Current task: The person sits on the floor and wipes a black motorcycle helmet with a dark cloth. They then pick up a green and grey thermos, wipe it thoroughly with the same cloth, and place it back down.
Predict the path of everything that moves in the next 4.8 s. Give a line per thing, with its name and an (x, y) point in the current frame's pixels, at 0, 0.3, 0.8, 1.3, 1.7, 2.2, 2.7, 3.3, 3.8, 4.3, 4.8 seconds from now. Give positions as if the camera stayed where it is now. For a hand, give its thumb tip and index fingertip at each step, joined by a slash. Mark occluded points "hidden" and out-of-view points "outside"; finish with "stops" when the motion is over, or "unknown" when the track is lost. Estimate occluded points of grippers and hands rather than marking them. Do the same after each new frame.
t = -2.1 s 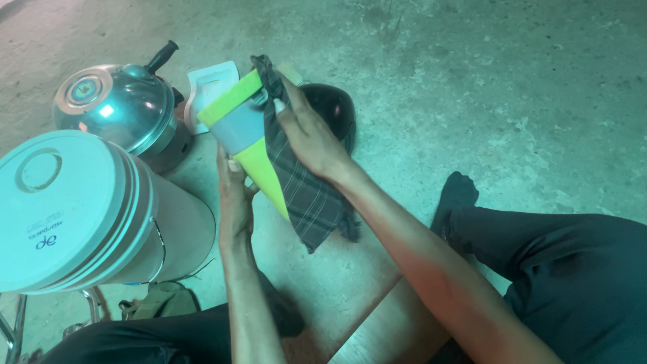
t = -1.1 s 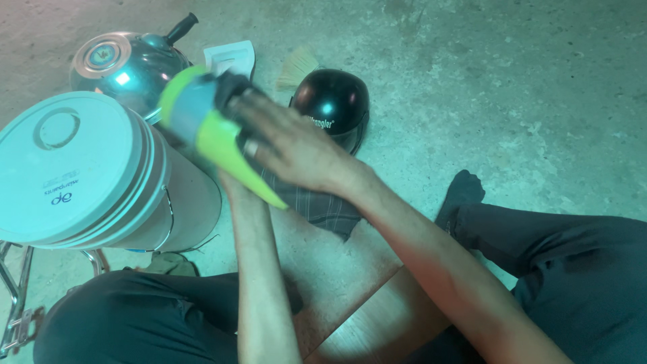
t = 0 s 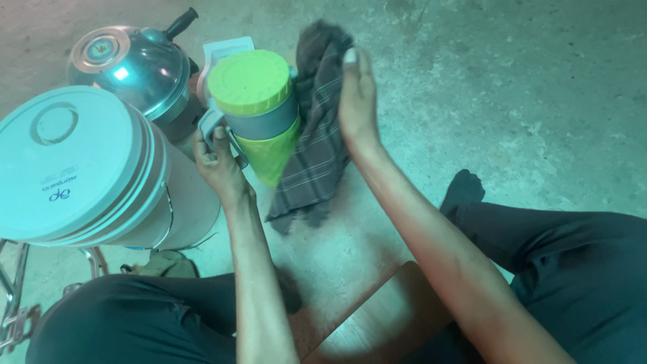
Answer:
green and grey thermos: (260, 119) (286, 135) (289, 137) (296, 144) (294, 140) (284, 142) (280, 137) (269, 138) (266, 136) stops
dark checked cloth: (315, 131) (315, 115) (315, 147) (324, 143) (328, 147) (329, 141) (333, 118) (306, 132) (304, 142) stops
left hand: (218, 128)/(213, 121) (260, 136)/(253, 128) (226, 138)/(251, 142) (247, 134)/(266, 156) (245, 134)/(256, 159) (223, 141)/(245, 157) (216, 145)/(242, 158) (210, 144)/(237, 157) (207, 148)/(235, 160) (205, 151)/(235, 160) (202, 154)/(233, 163)
right hand: (354, 56)/(347, 40) (283, 87)/(283, 52) (308, 85)/(313, 63) (284, 106)/(278, 76) (311, 97)/(316, 72) (325, 83)/(329, 66) (304, 69)/(299, 45) (273, 124)/(275, 89) (282, 134)/(269, 78) (276, 136)/(267, 77) (280, 135)/(273, 69)

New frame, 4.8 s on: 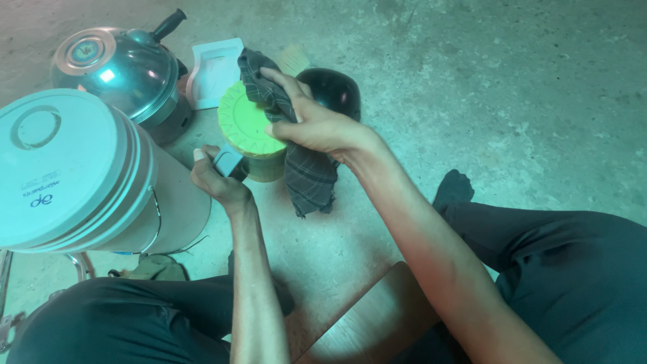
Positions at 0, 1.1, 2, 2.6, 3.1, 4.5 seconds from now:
dark checked cloth: (300, 142) (300, 146) (300, 153) (299, 154) (298, 152) (323, 144)
left hand: (192, 155)/(224, 164) (188, 157)/(222, 169) (186, 159)/(220, 170) (185, 158)/(219, 170) (181, 157)/(211, 171) (183, 153)/(217, 168)
right hand: (271, 136)/(264, 69) (272, 133)/(266, 72) (270, 134)/(278, 84) (269, 137)/(282, 90) (267, 133)/(287, 84) (277, 126)/(292, 66)

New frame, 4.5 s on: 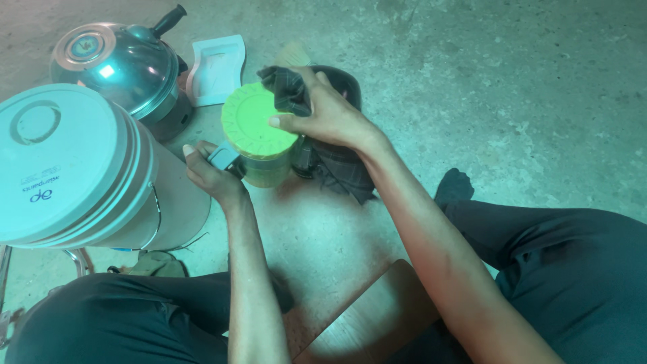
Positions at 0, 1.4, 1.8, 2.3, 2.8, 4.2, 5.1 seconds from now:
green and grey thermos: (262, 135) (269, 142) (270, 141) (272, 141) (275, 142) (277, 157) (263, 164)
dark checked cloth: (323, 142) (313, 152) (315, 152) (315, 143) (316, 139) (305, 129) (266, 120)
left hand: (183, 150)/(217, 165) (198, 143)/(226, 159) (199, 144)/(228, 158) (203, 142)/(230, 159) (204, 142)/(233, 158) (206, 146)/(234, 163) (197, 148)/(217, 158)
right hand: (278, 123)/(292, 63) (270, 111)/(280, 106) (281, 99)/(280, 97) (298, 82)/(296, 88) (313, 67)/(304, 77) (252, 123)/(246, 90) (246, 171)/(246, 104)

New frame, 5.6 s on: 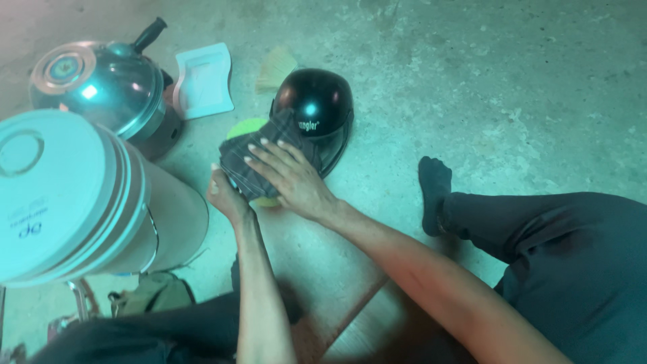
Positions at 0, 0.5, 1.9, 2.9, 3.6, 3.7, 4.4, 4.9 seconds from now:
green and grey thermos: (258, 165) (269, 186) stops
dark checked cloth: (269, 157) (275, 179) (282, 189) (289, 186) (288, 193) (282, 197) (285, 204) (304, 193)
left hand: (214, 167)/(231, 173) (241, 191)/(234, 192) (283, 193)/(245, 171) (266, 194)/(236, 175) (266, 192)/(243, 175) (259, 189)/(241, 175) (269, 192)/(245, 173) (285, 199)/(239, 175)
right hand: (278, 191)/(249, 157) (275, 210)/(264, 176) (275, 204)/(264, 182) (266, 204)/(264, 176) (268, 198)/(267, 172) (264, 209)/(261, 183) (268, 214)/(265, 188) (321, 140)/(322, 155)

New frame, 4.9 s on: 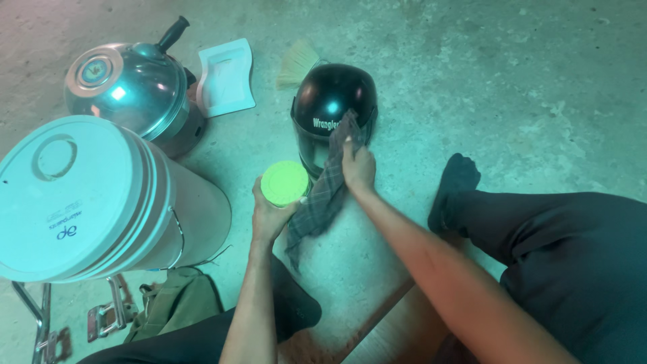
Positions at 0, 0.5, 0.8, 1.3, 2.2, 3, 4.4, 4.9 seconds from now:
dark checked cloth: (323, 192) (289, 190) (290, 178) (307, 197) (304, 191) (311, 184) (324, 173) (321, 188)
left hand: (304, 200)/(258, 174) (291, 201)/(284, 183) (297, 204)/(287, 185) (300, 199)/(263, 170) (296, 195)/(260, 169) (299, 202)/(280, 172) (306, 202)/(264, 169) (306, 203)/(264, 172)
right hand: (342, 138)/(342, 153) (289, 223)/(280, 199) (287, 206)/(272, 186) (306, 207)/(294, 188) (303, 200)/(286, 179) (287, 209)/(275, 183) (330, 125)/(329, 144) (310, 158)/(313, 175)

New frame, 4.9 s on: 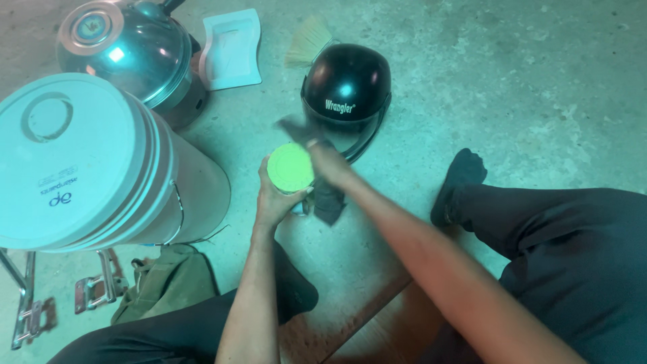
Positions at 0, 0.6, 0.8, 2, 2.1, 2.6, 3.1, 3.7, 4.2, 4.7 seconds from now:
dark checked cloth: (323, 177) (309, 165) (307, 158) (316, 187) (316, 188) (296, 158) (317, 184) (303, 172) (313, 178) (303, 161)
left hand: (309, 191)/(268, 156) (308, 189)/(265, 153) (309, 187)/(265, 154) (307, 189)/(265, 156) (307, 188)/(266, 156) (297, 182)/(277, 157) (311, 188)/(267, 158) (303, 187)/(290, 167) (311, 180)/(268, 147) (308, 182)/(282, 151)
right hand: (315, 145)/(315, 163) (309, 197)/(294, 174) (314, 178)/(306, 157) (299, 163)/(295, 134) (301, 156)/(293, 132) (288, 198)/(274, 177) (320, 193)/(305, 173) (293, 191)/(275, 169) (316, 186)/(304, 163) (291, 168)/(272, 152)

